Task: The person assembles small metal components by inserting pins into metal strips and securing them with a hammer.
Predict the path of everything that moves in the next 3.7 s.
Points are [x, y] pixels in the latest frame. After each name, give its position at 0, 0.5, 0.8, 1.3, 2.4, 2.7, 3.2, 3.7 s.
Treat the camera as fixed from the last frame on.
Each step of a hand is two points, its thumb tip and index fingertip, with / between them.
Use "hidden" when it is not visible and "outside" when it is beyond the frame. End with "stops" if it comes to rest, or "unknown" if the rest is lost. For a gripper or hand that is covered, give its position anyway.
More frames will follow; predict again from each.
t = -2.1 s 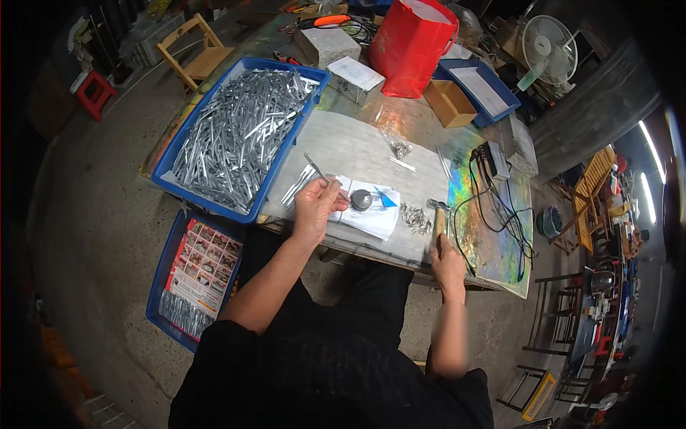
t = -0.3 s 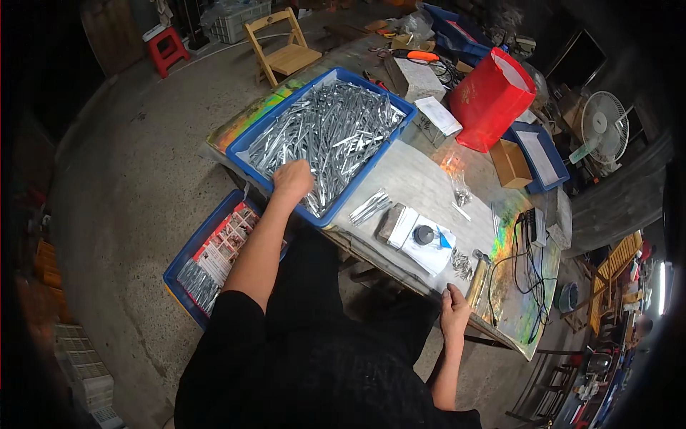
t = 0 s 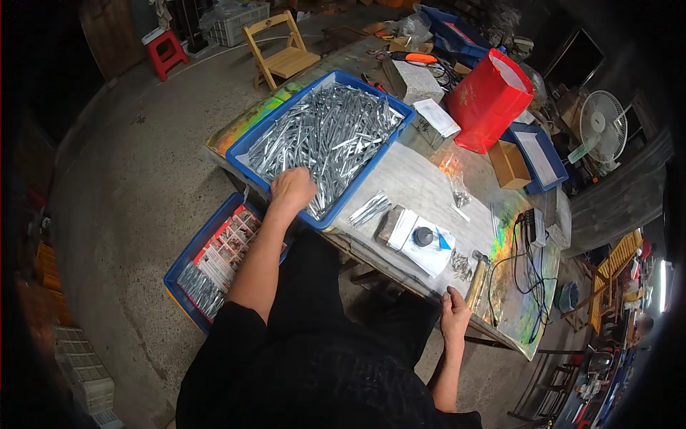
thin silver metal strip: hidden [371, 236] [403, 286] [396, 290] [396, 277] [399, 258] [399, 263] [397, 264]
small metal pin: hidden hidden hidden hidden [458, 279] [425, 286] [410, 285] [409, 284]
left hand: [308, 183]/[305, 182] [362, 244]/[360, 248] [394, 292]/[390, 293] [391, 299]/[388, 298] [395, 289]/[394, 291] [404, 273]/[404, 275] stops
right hand: [448, 296]/[450, 289] [428, 284]/[424, 278] [420, 279]/[413, 281] [457, 278]/[456, 277] [456, 280]/[454, 280] [426, 288]/[424, 286] [412, 286]/[417, 281] [413, 285]/[420, 281]

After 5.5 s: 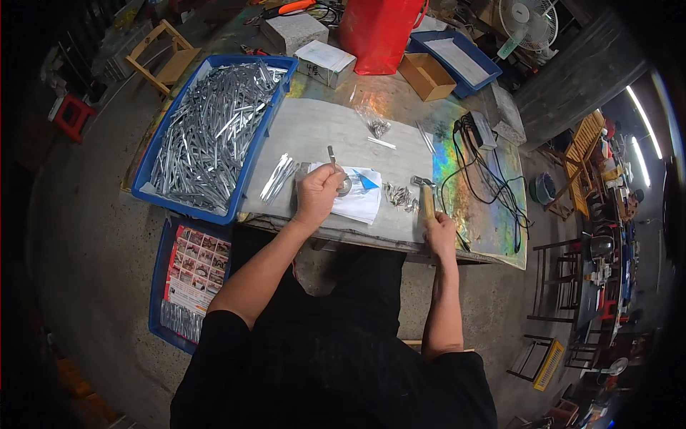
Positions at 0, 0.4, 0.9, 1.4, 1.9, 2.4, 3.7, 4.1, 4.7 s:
wooden-handled ball-peen hammer: [428, 202] [442, 188] [447, 148] [487, 129] [488, 119] [423, 162] [425, 202] stops
thin silver metal strip: [334, 165] [351, 174] [352, 176] [354, 176] [354, 175] [356, 175] [294, 171] [274, 157] hidden
left hand: [344, 174]/[343, 179] [350, 179]/[349, 178] [350, 182]/[348, 178] [350, 182]/[347, 179] [351, 181]/[346, 181] [351, 182]/[348, 181] [309, 174]/[310, 181] [286, 174]/[287, 176] [276, 181]/[274, 182]
right hand: [427, 218]/[428, 219] [434, 216]/[441, 195] [458, 202]/[469, 155] [489, 199]/[506, 142] [488, 191]/[506, 137] [434, 210]/[440, 172] [429, 223]/[436, 212] [429, 225]/[433, 214] [417, 232]/[419, 223]

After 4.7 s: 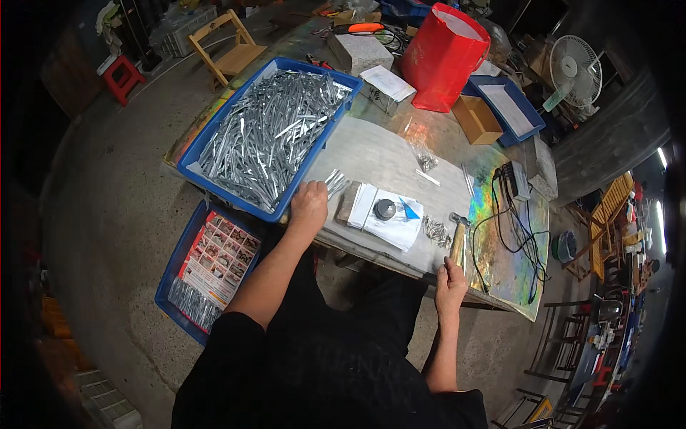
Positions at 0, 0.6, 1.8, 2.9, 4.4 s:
thin silver metal strip: hidden hidden [373, 257] [358, 245] [367, 238]
left hand: [323, 193]/[321, 193] [261, 179]/[270, 176] [360, 264]/[366, 255] [366, 248]/[367, 249] [375, 245]/[379, 245]
right hand: [445, 268]/[448, 259] [437, 267]/[440, 258] [388, 259]/[391, 250] [434, 240]/[435, 241] [389, 265]/[395, 261]

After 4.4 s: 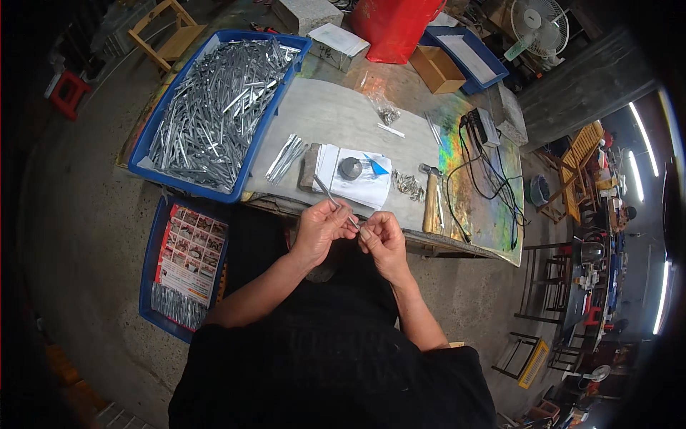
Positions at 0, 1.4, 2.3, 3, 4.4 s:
wooden-handled ball-peen hammer: [431, 197] [429, 190] [421, 174] [446, 140] [444, 181]
thin silver metal strip: [336, 203] [338, 145] [364, 162] [366, 160] [362, 154]
left hand: [346, 208]/[349, 208] [349, 157]/[350, 162] [361, 167]/[356, 166] stops
right hand: [364, 228]/[370, 222] [424, 208]/[438, 199] [423, 208]/[432, 176] [462, 191]/[467, 149] [444, 197]/[450, 177]

